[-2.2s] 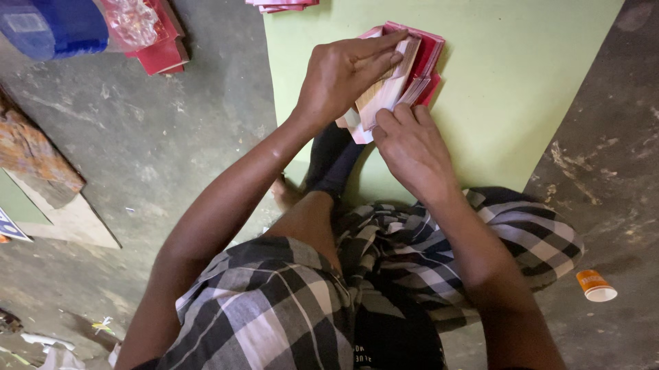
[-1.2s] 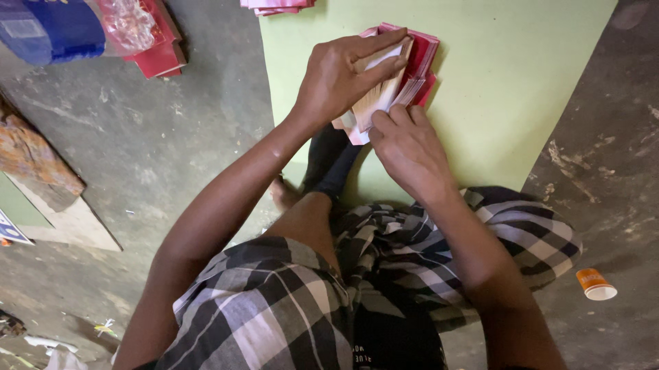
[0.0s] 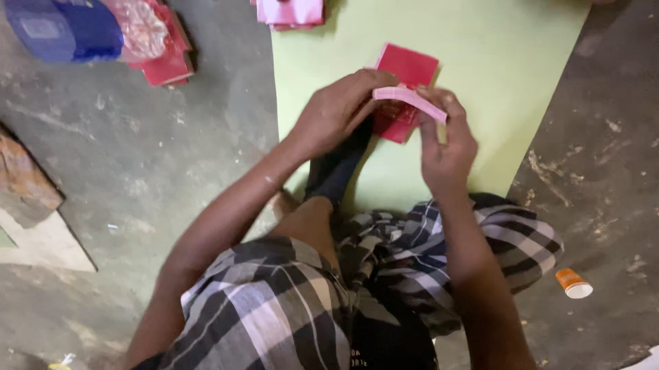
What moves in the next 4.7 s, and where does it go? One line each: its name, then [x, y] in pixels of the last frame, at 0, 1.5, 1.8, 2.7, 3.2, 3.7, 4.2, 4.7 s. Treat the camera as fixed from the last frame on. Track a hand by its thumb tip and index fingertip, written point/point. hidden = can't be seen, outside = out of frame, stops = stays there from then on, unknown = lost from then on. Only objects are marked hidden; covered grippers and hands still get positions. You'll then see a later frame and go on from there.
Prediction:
stack of red carton blanks: [403, 87] [403, 87] [421, 93] stops
bundle of red carton blanks: [409, 103] [322, 17] stops
left hand: [381, 105]/[386, 81] outside [402, 125]/[418, 99] [395, 121]/[408, 103] [394, 103]/[396, 60] [379, 105]/[373, 63] [379, 99]/[368, 53] [383, 99]/[386, 73]
right hand: [421, 112]/[436, 86] [438, 34]/[442, 39] [418, 137]/[416, 153] [399, 139]/[409, 146] [399, 148]/[406, 144] [401, 149]/[401, 146] stops

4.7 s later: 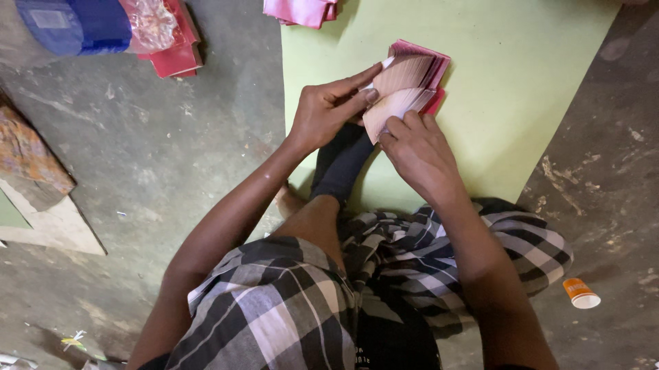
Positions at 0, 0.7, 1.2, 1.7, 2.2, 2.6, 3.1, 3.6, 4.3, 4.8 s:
left hand: [371, 95]/[375, 68] [374, 86]/[384, 60] [379, 79]/[387, 45] [371, 99]/[365, 43] [368, 90]/[371, 58] [369, 88]/[376, 61] [376, 83]/[384, 57] [381, 83]/[390, 58] [377, 81]/[383, 58] [389, 81]/[394, 54]

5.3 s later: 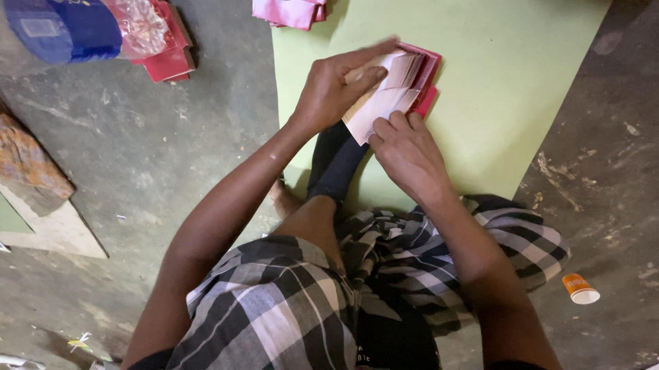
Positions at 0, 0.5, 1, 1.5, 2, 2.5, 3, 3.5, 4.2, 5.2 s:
stack of red carton blanks: [395, 88] [395, 88] [396, 88] [397, 89] [406, 93] [410, 94] [406, 91] [405, 91] [407, 89] [411, 88]
bundle of red carton blanks: hidden hidden hidden hidden [364, 84] [367, 99] [365, 102] [367, 102] [370, 101] [377, 99]
left hand: [387, 71]/[395, 38] [391, 74]/[397, 49] [395, 70]/[399, 43] [398, 72]/[402, 45] [390, 145]/[402, 137] [387, 98]/[377, 41] [372, 100]/[365, 47] [368, 91]/[364, 42] [374, 86]/[379, 54] [379, 78]/[388, 54]
right hand: [381, 150]/[380, 148] [379, 149]/[380, 148] [377, 149]/[378, 147] [379, 150]/[377, 148] [402, 142]/[405, 148] [387, 151]/[388, 144] [388, 146]/[383, 139] [389, 147]/[386, 142] [384, 147]/[384, 142] [384, 148]/[380, 140]

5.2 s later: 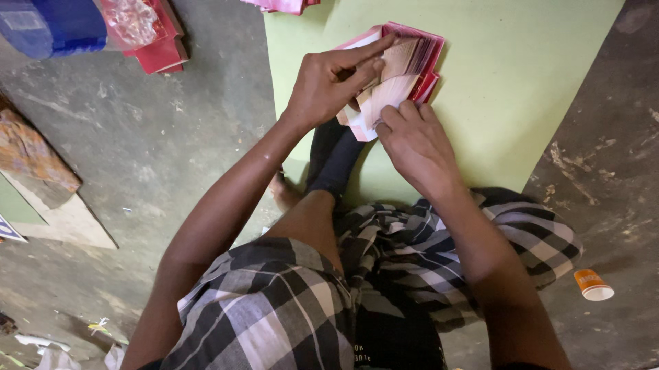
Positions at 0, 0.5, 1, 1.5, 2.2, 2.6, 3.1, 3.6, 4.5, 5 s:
bundle of red carton blanks: [379, 85] [379, 85] [381, 84] [381, 84] [381, 85] [378, 86] [397, 98] [354, 122] [349, 73] outside
left hand: [381, 63]/[391, 36] [385, 56]/[389, 19] [386, 65]/[389, 37] [390, 59]/[395, 33] [394, 62]/[397, 35] [388, 64]/[388, 27] [371, 99]/[375, 75] [314, 140]/[354, 109] [321, 61]/[327, 52] unknown
right hand: [387, 138]/[383, 130] [386, 139]/[384, 132] [385, 140]/[381, 133] [384, 139]/[380, 133] [383, 138]/[380, 131] [432, 88]/[419, 87] [427, 109]/[439, 83] [382, 154]/[388, 120] [404, 78]/[404, 63] outside

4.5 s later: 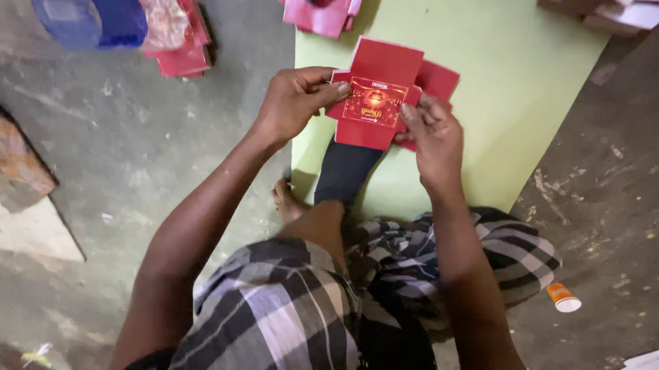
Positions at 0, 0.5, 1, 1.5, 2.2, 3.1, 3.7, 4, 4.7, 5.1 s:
stack of red carton blanks: [430, 92] [430, 92] [430, 92] [417, 106] [418, 107] [413, 106] [414, 104] stops
bundle of red carton blanks: [375, 99] [360, 2] [334, 19] stops
small black weight: [321, 2] hidden hidden hidden outside outside outside outside hidden hidden
right hand: [414, 107]/[412, 94] outside outside [423, 142]/[440, 102] [420, 148]/[439, 118] [410, 143]/[400, 160] [390, 145]/[395, 159] [388, 155]/[388, 148] stops

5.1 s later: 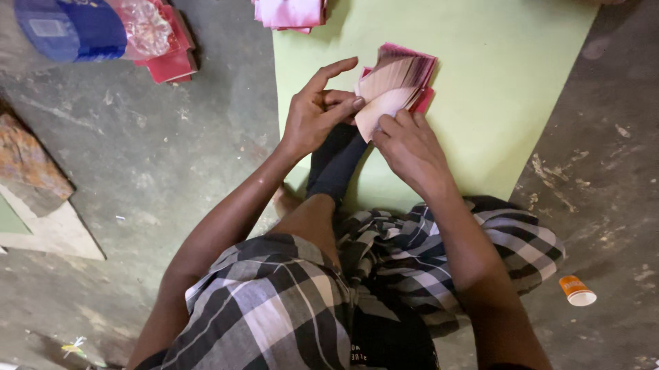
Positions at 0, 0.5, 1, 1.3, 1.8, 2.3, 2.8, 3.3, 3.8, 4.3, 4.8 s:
left hand: [358, 102]/[352, 61] [358, 94]/[352, 52] [362, 89]/[364, 59] [363, 87]/[370, 60] [366, 85]/[374, 59] [373, 81]/[380, 57] [372, 80]/[377, 52] [382, 79]/[387, 50] [381, 77]/[390, 49] [385, 77]/[392, 52] [391, 75]/[395, 51]

